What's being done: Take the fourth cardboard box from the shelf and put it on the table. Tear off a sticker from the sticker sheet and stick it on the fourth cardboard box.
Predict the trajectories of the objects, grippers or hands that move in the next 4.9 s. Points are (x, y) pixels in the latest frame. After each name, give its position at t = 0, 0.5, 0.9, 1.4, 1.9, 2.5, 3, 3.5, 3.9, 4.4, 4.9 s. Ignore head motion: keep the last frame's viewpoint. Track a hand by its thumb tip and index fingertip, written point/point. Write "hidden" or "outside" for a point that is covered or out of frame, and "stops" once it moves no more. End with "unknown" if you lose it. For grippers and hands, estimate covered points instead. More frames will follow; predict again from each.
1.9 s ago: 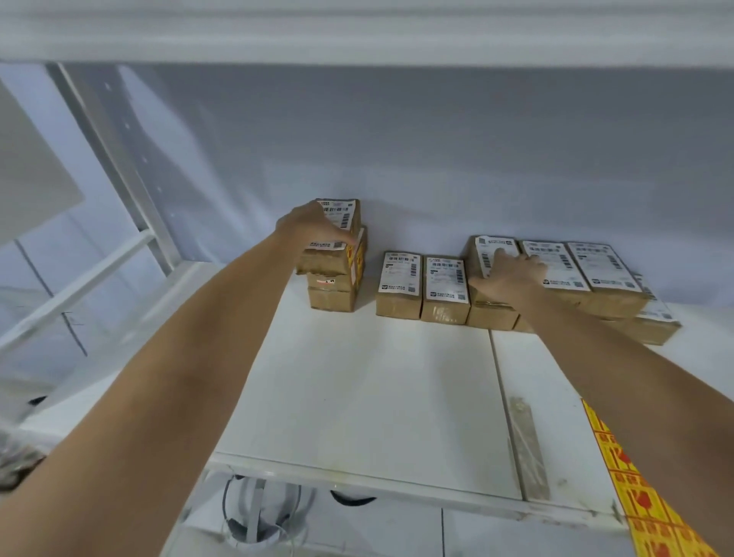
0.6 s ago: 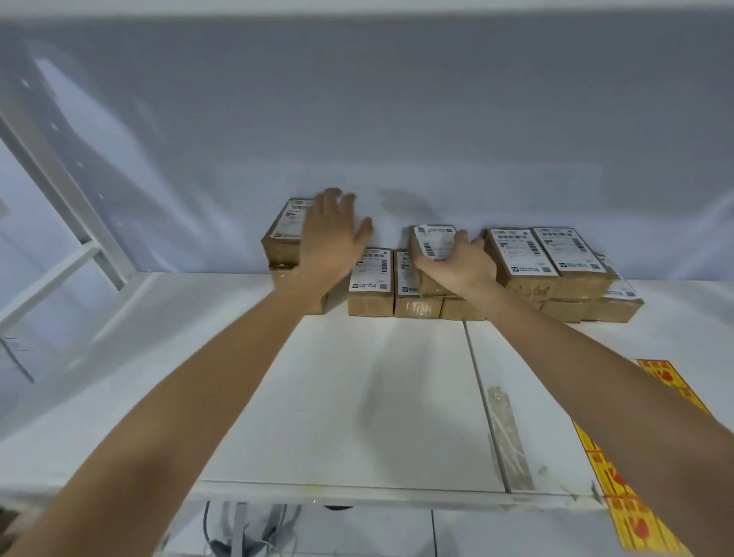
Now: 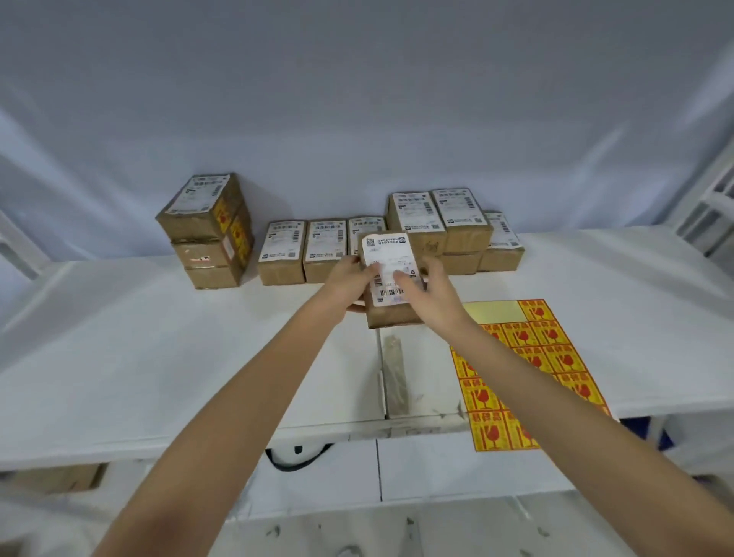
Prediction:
cardboard box with shipping label: (390, 279) (415, 338) (425, 352) (424, 345) stops
yellow and red sticker sheet: (525, 370) (525, 370) (525, 370) (525, 370) (525, 370) (514, 369) (518, 367) (519, 376) (522, 381) stops
yellow and red fragile sticker: (536, 310) (536, 310) (536, 310) (536, 310) (536, 310) (536, 310) (536, 310) (537, 298) (530, 300) stops
left hand: (378, 264)/(373, 262) (422, 317)/(397, 315) (428, 332)/(418, 341) (417, 328)/(396, 306) (425, 325)/(412, 297) (540, 355)/(521, 329) (535, 315)/(516, 290) (527, 287)/(520, 290) (519, 294)/(520, 297) (508, 295)/(511, 298) (513, 293)/(512, 296)
right hand: (394, 271)/(413, 261) (422, 329)/(437, 317) (441, 339)/(439, 324) (445, 335)/(440, 314) (461, 337)/(457, 310) (554, 319)/(560, 317) (563, 315)/(560, 312) (569, 300)/(574, 290) (535, 293)/(542, 288) (530, 293)/(526, 293) (531, 298)/(536, 310)

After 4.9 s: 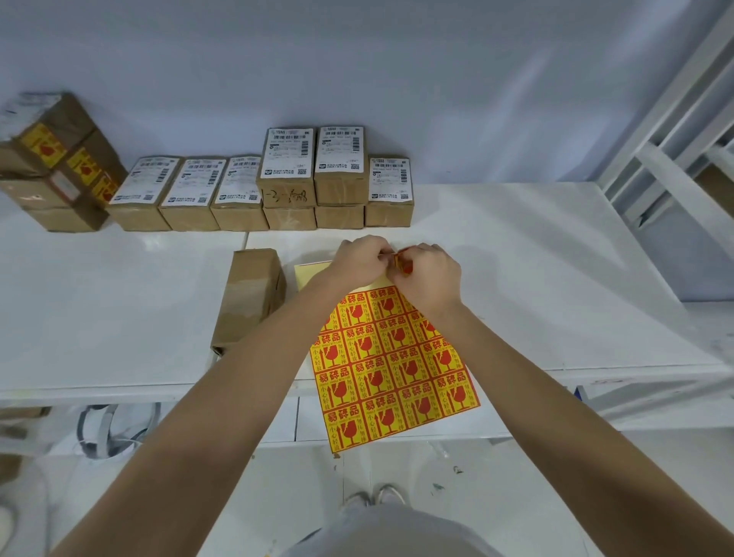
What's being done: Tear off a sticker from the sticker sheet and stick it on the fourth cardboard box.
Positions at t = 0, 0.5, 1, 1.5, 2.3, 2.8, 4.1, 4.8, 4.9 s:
yellow and red sticker sheet: (382, 349) (385, 351) (394, 354) (394, 347) (371, 340) (374, 338) (372, 324) stops
yellow and red fragile sticker: (403, 261) (404, 260) (407, 261) (416, 264) (422, 274) (458, 278) (368, 269) (254, 268) (242, 271)
left hand: (383, 252)/(389, 254) (386, 259)/(394, 266) (390, 259)/(392, 259) (400, 302)/(390, 274) (397, 300)/(392, 266) (397, 299)/(392, 265) (357, 264)/(357, 267) (232, 254)/(238, 261) (220, 257)/(225, 264)
right hand: (396, 259)/(404, 272) (398, 261)/(399, 269) (407, 265)/(408, 275) (415, 267)/(413, 285) (427, 264)/(423, 276) (460, 257)/(455, 267) (387, 259)/(387, 258) (269, 270)/(268, 267) (259, 269)/(255, 270)

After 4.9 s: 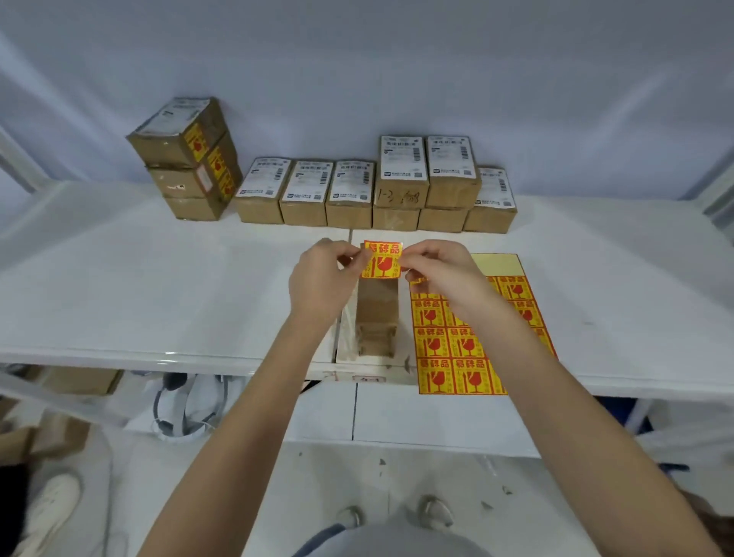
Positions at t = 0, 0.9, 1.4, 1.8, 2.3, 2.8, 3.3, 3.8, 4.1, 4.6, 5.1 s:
cardboard box with shipping label: (377, 306) (377, 306) (377, 306) (377, 306) (377, 306) (377, 306) (377, 306) (377, 306) (377, 306) (377, 306) (383, 288)
yellow and red fragile sticker: (381, 260) (376, 289) (376, 290) (378, 291) (377, 292) (378, 292) (378, 290) (375, 291) (375, 291) (375, 291) (396, 291)
left hand: (364, 245)/(362, 253) (364, 275)/(361, 290) (365, 276)/(358, 289) (368, 277)/(360, 288) (367, 276)/(359, 288) (366, 278)/(355, 288) (379, 297)/(372, 274) (372, 300)/(360, 277) (371, 293)/(360, 277) (376, 295)/(370, 276) (403, 302)/(385, 266)
right hand: (398, 259)/(396, 259) (390, 278)/(402, 272) (389, 282)/(401, 275) (390, 284)/(400, 277) (389, 284)/(400, 277) (389, 284)/(398, 282) (389, 293)/(386, 268) (372, 299)/(378, 267) (372, 297)/(379, 265) (383, 299)/(387, 265) (411, 285)/(403, 276)

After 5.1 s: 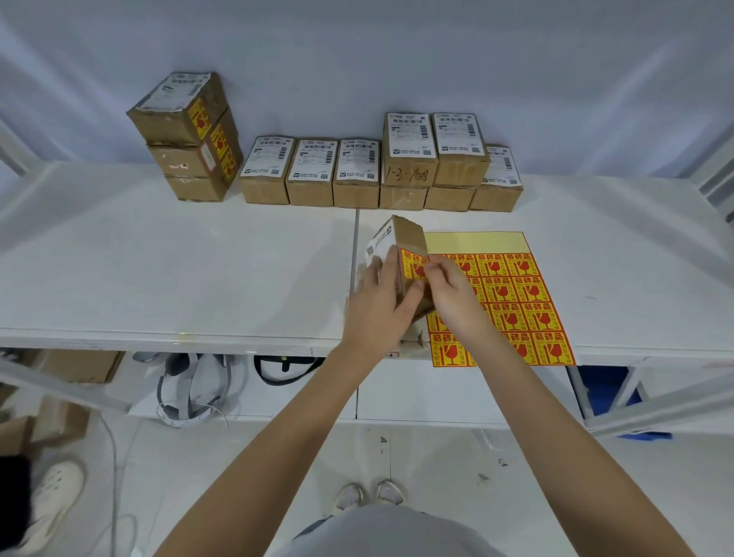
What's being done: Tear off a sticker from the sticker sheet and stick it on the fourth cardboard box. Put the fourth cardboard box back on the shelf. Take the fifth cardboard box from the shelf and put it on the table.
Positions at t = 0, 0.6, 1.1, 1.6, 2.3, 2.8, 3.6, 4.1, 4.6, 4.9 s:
cardboard box with shipping label: (399, 264) (405, 278) (391, 263) (264, 174) (150, 64) (161, 69) (172, 78) (178, 80) (171, 76) (171, 76)
cardboard box with label and handwriting: (409, 148) (409, 148) (409, 148) (409, 148) (409, 148) (409, 148) (401, 145) (401, 146) (381, 131) (355, 127)
yellow and red fragile sticker: (414, 266) hidden hidden (296, 178) (178, 75) (180, 83) (191, 83) stops
left hand: (423, 276)/(401, 243) (439, 307)/(411, 258) (421, 250)/(369, 225) (305, 149)/(253, 139) (172, 35)/(130, 24) (182, 54)/(147, 36) (185, 61)/(162, 67) (166, 55)/(172, 46) (213, 41)/(218, 38) (343, 117)/(325, 121)
right hand: (428, 261)/(418, 252) (446, 291)/(434, 306) (429, 248)/(424, 262) (327, 181)/(330, 194) (314, 124)/(330, 126) (383, 150)/(402, 126) (375, 157)/(419, 131) (371, 158)/(421, 126) (348, 137)/(403, 117) (328, 139)/(378, 115)

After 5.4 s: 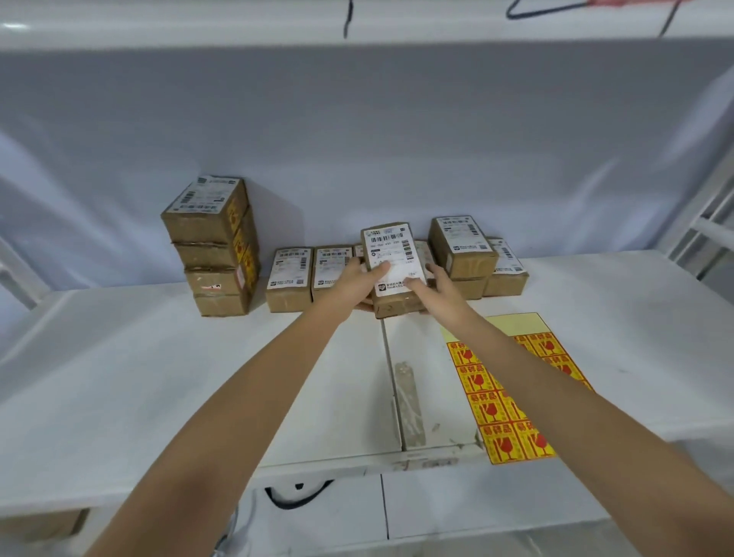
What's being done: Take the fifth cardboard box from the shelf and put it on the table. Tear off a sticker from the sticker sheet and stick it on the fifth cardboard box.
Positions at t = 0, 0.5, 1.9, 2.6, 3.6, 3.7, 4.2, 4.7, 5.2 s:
cardboard box with label and handwriting: (393, 269) (417, 321) (438, 360) stops
yellow and red sticker sheet: (520, 382) (520, 382) (520, 382) (520, 382) (561, 409) (568, 409) (575, 414) (566, 406) (564, 395)
left hand: (390, 264)/(378, 265) (451, 304)/(423, 326) (511, 366)/(482, 331) (540, 412)/(529, 381) (505, 354)/(502, 352) (511, 356)/(512, 353) (532, 363)/(529, 355) (523, 362)/(518, 354) (519, 360)/(515, 351)
right hand: (404, 278)/(419, 264) (418, 338)/(441, 312) (539, 383)/(540, 356) (542, 439)/(531, 390) (573, 401)/(571, 389) (557, 382)/(556, 376) (534, 357)/(539, 378) (523, 354)/(529, 374) (525, 351)/(515, 365)

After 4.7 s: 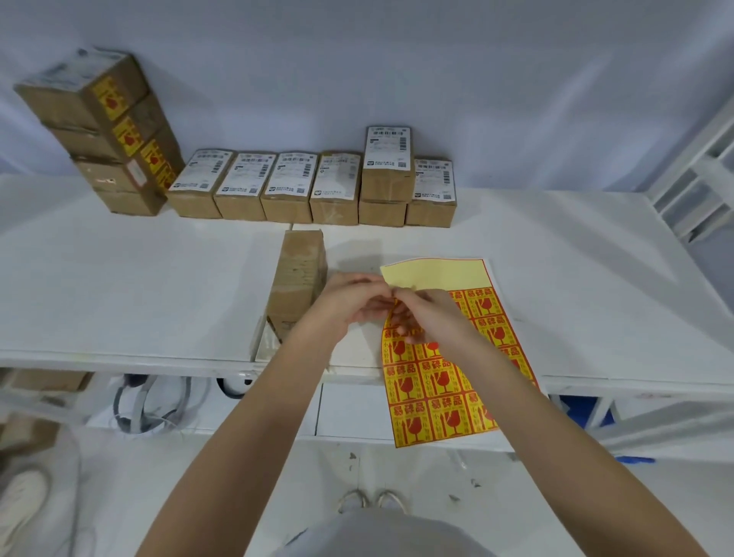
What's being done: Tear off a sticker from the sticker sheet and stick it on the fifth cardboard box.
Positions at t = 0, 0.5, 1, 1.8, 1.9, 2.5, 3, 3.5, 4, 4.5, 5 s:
yellow and red sticker sheet: (452, 347) (449, 337) (452, 337) (454, 336) (455, 333) (461, 341) (467, 340) (470, 344) (466, 346) (463, 348) (439, 360)
left hand: (390, 295)/(393, 287) (387, 293)/(391, 283) (396, 289)/(396, 284) (401, 285)/(398, 280) (401, 283)/(399, 278) (408, 289)/(403, 285) (416, 284)/(415, 280) (405, 288)/(407, 282) (406, 287)/(405, 279) (400, 284)/(401, 279) (403, 296)/(397, 282)
right hand: (392, 287)/(392, 308) (395, 284)/(386, 297) (399, 290)/(394, 302) (403, 291)/(399, 307) (405, 292)/(401, 307) (407, 283)/(408, 305) (410, 290)/(412, 306) (402, 281)/(404, 309) (408, 294)/(409, 310) (414, 302)/(411, 278) (402, 305)/(409, 288)

